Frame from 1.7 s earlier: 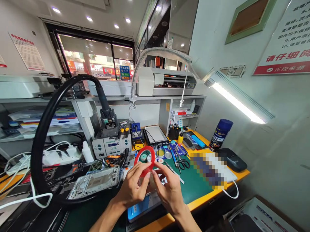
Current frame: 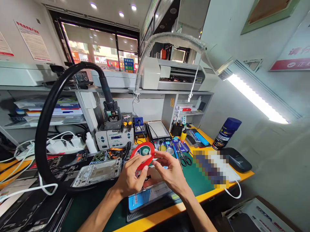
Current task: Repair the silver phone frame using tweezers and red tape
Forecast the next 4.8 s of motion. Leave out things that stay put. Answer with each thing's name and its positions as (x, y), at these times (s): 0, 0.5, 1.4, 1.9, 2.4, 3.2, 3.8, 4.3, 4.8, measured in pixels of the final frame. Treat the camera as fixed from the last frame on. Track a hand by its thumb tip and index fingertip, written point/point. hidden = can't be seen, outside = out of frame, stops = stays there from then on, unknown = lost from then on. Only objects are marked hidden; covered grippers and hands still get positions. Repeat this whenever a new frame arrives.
red tape roll: (143, 155) (143, 157) (143, 154) (142, 156) (140, 158) (140, 158) (140, 158) (142, 159) (130, 150)
black-handled scissors: (183, 157) (183, 157) (184, 158) (165, 172) (164, 173) (163, 176) (163, 176) (166, 174) (172, 182)
left hand: (146, 167)/(152, 157) (147, 166)/(154, 156) (142, 158)/(148, 151) (139, 156)/(145, 150) (138, 156)/(144, 151) (139, 155)/(145, 151) (138, 156)/(144, 151) (137, 156)/(142, 156) unknown
right hand: (153, 160)/(152, 154) (156, 160)/(153, 159) (186, 148)/(186, 145) (166, 176)/(168, 176) unknown

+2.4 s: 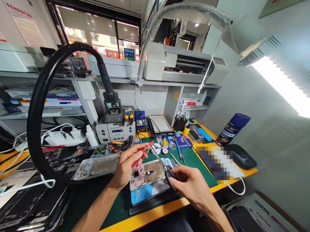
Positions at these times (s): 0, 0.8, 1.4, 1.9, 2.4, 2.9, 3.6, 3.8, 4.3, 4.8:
red tape roll: (143, 153) (142, 153) (143, 153) (145, 154) (134, 146) (122, 137) (136, 127) stops
black-handled scissors: (167, 169) (166, 171) (166, 171) (171, 170) (179, 180) (179, 181) (184, 184) stops

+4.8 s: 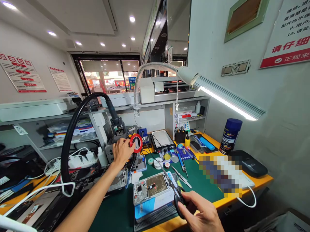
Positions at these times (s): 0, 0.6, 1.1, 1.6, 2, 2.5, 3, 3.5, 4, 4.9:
black-handled scissors: (176, 191) (176, 190) (175, 190) (175, 189) (172, 189) (172, 193) (174, 199) (190, 167) (189, 169) (180, 164)
right hand: (178, 203)/(178, 198) (178, 203)/(179, 198) (178, 203)/(178, 198) (177, 202)/(178, 196) (176, 202)/(176, 195) (176, 206)/(176, 199) (179, 210)/(180, 204) (193, 168)/(195, 165) (194, 171)/(197, 169) (178, 170)/(179, 168)

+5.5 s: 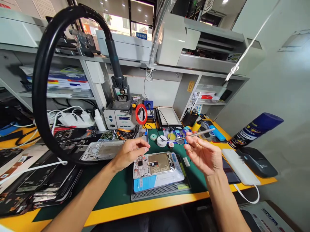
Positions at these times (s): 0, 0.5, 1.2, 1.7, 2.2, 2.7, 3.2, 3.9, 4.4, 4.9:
silver tweezers: (195, 135) (162, 138) (163, 138) (162, 139) (162, 139) (163, 139) (166, 137) (168, 137) (174, 152) (179, 173)
left hand: (150, 146)/(150, 148) (149, 153)/(149, 156) (150, 154)/(149, 157) (151, 154)/(149, 157) (150, 154)/(149, 157) (150, 153)/(149, 155) (149, 152)/(149, 154) (150, 151)/(149, 151) (145, 172)/(148, 166) (155, 198)/(158, 193)
right hand: (194, 137)/(187, 136) (162, 132)/(158, 143) (162, 133)/(160, 145) (161, 133)/(161, 148) (161, 133)/(158, 145) (160, 136)/(157, 144) (162, 136)/(161, 142) (164, 134)/(160, 136) (168, 148)/(162, 150) (172, 161)/(166, 167)

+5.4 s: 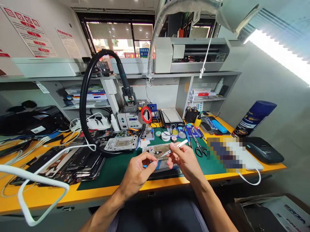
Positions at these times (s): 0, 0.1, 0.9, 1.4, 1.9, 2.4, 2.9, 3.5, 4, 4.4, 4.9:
silver tweezers: (173, 150) (173, 149) (175, 150) (176, 151) (183, 149) (181, 149) (174, 151) stops
left hand: (158, 161)/(156, 164) (158, 161)/(156, 164) (158, 163)/(155, 167) (160, 163)/(156, 167) (152, 159)/(149, 155) (150, 159)/(154, 156) (148, 165)/(154, 159) (149, 157)/(154, 156) (150, 159)/(156, 157) (149, 161)/(159, 159) (148, 162)/(157, 159)
right hand: (169, 143)/(165, 149) (169, 144)/(165, 148) (169, 147)/(168, 152) (169, 147)/(170, 153) (178, 145)/(177, 150) (176, 146)/(175, 151) (169, 147)/(168, 153) stops

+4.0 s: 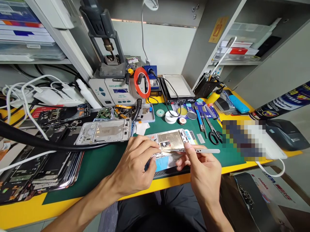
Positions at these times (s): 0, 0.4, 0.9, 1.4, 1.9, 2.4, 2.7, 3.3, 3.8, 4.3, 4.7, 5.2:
silver tweezers: (192, 151) (192, 150) (193, 151) (194, 155) (193, 160) (193, 161) (192, 161) (193, 163) (195, 165) (196, 167) (197, 167) (198, 169)
left hand: (154, 158)/(163, 154) (153, 160)/(167, 156) (152, 162)/(166, 160) (156, 165)/(163, 162) (156, 165)/(165, 160) (155, 165)/(165, 160) (155, 165)/(166, 160) (154, 166)/(166, 161) stops
right hand: (186, 144)/(183, 149) (186, 143)/(183, 150) (187, 144)/(184, 150) (188, 151)/(186, 154) (188, 153)/(183, 158) (188, 154)/(184, 158) (188, 154)/(184, 158) (188, 156)/(185, 160) (188, 157)/(186, 161) (189, 159)/(187, 161) (189, 159)/(187, 161) (187, 162)/(186, 162)

